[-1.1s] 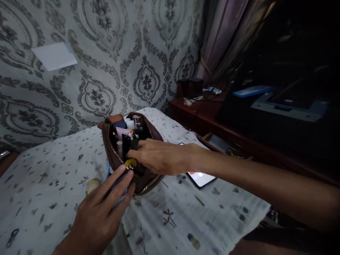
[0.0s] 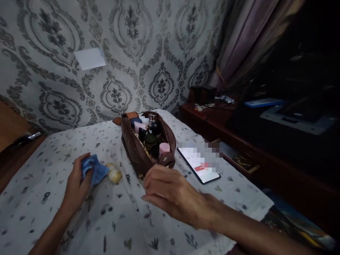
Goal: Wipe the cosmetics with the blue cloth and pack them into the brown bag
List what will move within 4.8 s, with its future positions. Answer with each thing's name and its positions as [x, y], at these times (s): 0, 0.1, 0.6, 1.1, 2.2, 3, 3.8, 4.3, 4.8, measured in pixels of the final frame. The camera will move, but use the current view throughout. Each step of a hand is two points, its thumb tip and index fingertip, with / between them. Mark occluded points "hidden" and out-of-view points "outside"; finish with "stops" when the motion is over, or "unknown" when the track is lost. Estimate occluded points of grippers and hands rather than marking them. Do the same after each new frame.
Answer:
blue cloth: [95, 169] [95, 170] [102, 176] [99, 183] [103, 187] [92, 194] [93, 193] [93, 194] [91, 191]
small cream jar with yellow lid: [115, 176] [115, 176] [111, 176] [112, 177] [111, 182] [97, 191] [104, 182] [105, 181] [100, 186]
left hand: [93, 165]/[91, 153] [92, 163]/[91, 155] [103, 172]/[106, 163] [103, 175]/[106, 172] [105, 178]/[110, 170] [99, 174]/[98, 182] [98, 176]/[103, 181] [100, 179]/[104, 176] [90, 173]/[101, 174]
right hand: [142, 197]/[148, 200] [128, 212]/[138, 212] [107, 187]/[112, 172] [109, 185]/[110, 172] [111, 185]/[110, 178] [95, 201]/[96, 183] [101, 188]/[109, 180] [104, 182]/[109, 179] [98, 193]/[98, 179]

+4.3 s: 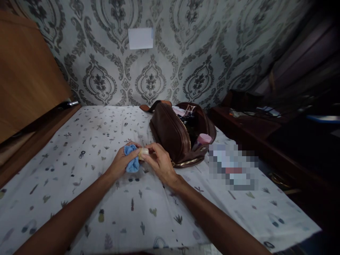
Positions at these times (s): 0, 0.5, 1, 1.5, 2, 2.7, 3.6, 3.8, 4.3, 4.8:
blue cloth: [132, 160] [129, 157] [130, 162] [129, 163] [131, 163] [131, 162] [131, 163] [130, 162] [137, 156] [179, 144]
small cream jar with yellow lid: [143, 153] [141, 155] [138, 156] [139, 157] [139, 160] [139, 158] [140, 159] [140, 159] [151, 150] [231, 120]
left hand: [142, 148]/[141, 149] [134, 141]/[137, 146] [136, 144]/[139, 148] [137, 143]/[140, 151] [138, 146]/[133, 155] [135, 145]/[135, 156] [146, 167]/[142, 153] [144, 166]/[141, 152] [155, 159]/[152, 142] [189, 146]/[190, 131]
right hand: [141, 154]/[144, 152] [136, 161]/[137, 149] [136, 162]/[134, 148] [136, 162]/[135, 149] [137, 165]/[135, 158] [136, 163]/[139, 159] [143, 150]/[143, 168] [143, 152]/[142, 164] [158, 151]/[156, 151] [238, 119]/[224, 123]

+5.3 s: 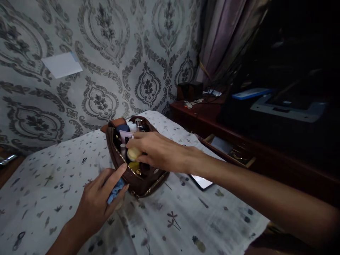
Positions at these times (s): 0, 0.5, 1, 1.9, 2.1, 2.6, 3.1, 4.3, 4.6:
blue cloth: [115, 191] [116, 190] [110, 192] [97, 206] [82, 204] [94, 210] [77, 219] [68, 217] [76, 212]
small cream jar with yellow lid: [134, 153] [129, 153] [131, 161] hidden hidden hidden hidden hidden hidden
small cream jar with yellow lid: [120, 203] hidden hidden hidden hidden [109, 203] [91, 231] [88, 214] [97, 207]
left hand: [124, 184]/[128, 164] [124, 184]/[127, 163] [118, 188]/[113, 164] [91, 202]/[100, 186] [79, 196]/[85, 187] [92, 207]/[96, 188] [84, 208]/[90, 208] [69, 206]/[80, 206] [84, 214]/[85, 201]
right hand: [138, 157]/[133, 157] [137, 157]/[134, 162] [135, 154]/[142, 159] [93, 217]/[98, 209] [95, 234]/[100, 188] [103, 217]/[99, 198] outside/[86, 207] [78, 234]/[81, 209] [84, 225]/[89, 203]

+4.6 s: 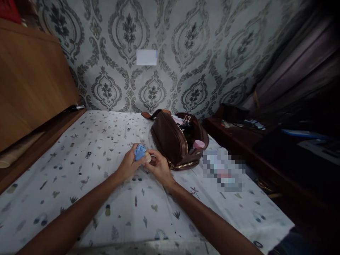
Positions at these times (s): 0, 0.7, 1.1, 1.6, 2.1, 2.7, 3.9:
small cream jar with yellow lid: [147, 158] [145, 157] [147, 156] [148, 157] [152, 155] [151, 156] [156, 156]
left hand: [148, 155]/[144, 150] [145, 150]/[138, 155] [144, 149]/[141, 152] [145, 151]/[147, 152] [145, 157]/[147, 146] [145, 157]/[145, 155] [143, 154]/[143, 150]
right hand: [141, 163]/[144, 153] [148, 155]/[147, 152] [146, 158]/[145, 150] [151, 154]/[148, 155] [153, 153]/[149, 153] [153, 154]/[148, 158] [166, 149]/[153, 156]

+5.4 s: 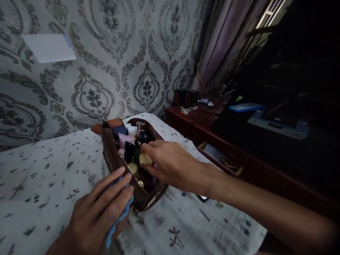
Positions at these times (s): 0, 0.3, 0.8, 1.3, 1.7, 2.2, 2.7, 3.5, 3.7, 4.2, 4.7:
blue cloth: [120, 215] [120, 217] [118, 220] [118, 221] [117, 223] [116, 225] outside outside outside outside outside
left hand: [123, 202]/[133, 189] [124, 201]/[133, 190] [123, 201]/[133, 191] [121, 201]/[133, 192] [122, 201]/[133, 193] [123, 202]/[133, 192] [110, 212]/[119, 193] [65, 249]/[91, 213] outside/[81, 219] [28, 240]/[44, 214] [44, 207]/[48, 187]
right hand: [147, 163]/[145, 157] [148, 164]/[146, 160] [133, 169]/[134, 172] [134, 166]/[139, 169] [145, 160]/[145, 157] [145, 160]/[143, 160] [107, 251]/[121, 229] outside [64, 247]/[80, 254] outside [155, 135]/[150, 137]

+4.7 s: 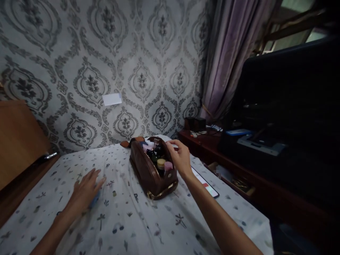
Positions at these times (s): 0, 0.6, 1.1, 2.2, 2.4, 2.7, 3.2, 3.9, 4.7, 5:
blue cloth: [93, 199] [93, 190] stops
left hand: [105, 179]/[103, 171] [135, 133]/[137, 141] unknown
right hand: [166, 143]/[164, 145] [153, 137]/[151, 138] [153, 137]/[151, 139] unknown

